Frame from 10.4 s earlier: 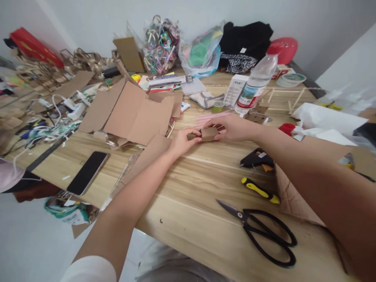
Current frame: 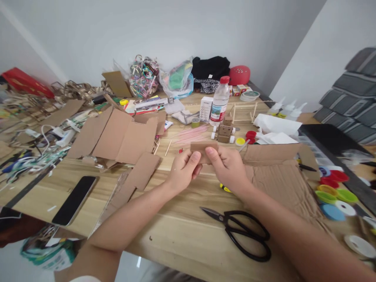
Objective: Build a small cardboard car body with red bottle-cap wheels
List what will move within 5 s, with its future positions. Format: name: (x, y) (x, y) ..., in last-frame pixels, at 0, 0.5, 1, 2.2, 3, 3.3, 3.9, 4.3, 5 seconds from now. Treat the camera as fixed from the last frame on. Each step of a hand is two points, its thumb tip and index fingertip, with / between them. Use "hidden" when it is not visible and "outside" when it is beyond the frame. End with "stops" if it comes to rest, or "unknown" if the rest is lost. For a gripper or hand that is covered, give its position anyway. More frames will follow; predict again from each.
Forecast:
small folded cardboard piece: (203, 151) (202, 154) (202, 161) (201, 157) (199, 156) (201, 160) (205, 153) (197, 147) (194, 144)
left hand: (203, 150)/(197, 163) (197, 151)/(189, 168) (199, 153)/(187, 170) (199, 155)/(190, 173) (191, 148)/(187, 166) (196, 151)/(185, 167) (196, 150)/(206, 150) (198, 151)/(192, 144) (185, 149)/(191, 138)
right hand: (202, 145)/(212, 166) (204, 149)/(213, 169) (205, 147)/(220, 167) (190, 158)/(200, 173) (200, 151)/(211, 170) (205, 144)/(215, 162) (215, 142)/(207, 153) (197, 152)/(197, 145) (192, 154)/(200, 146)

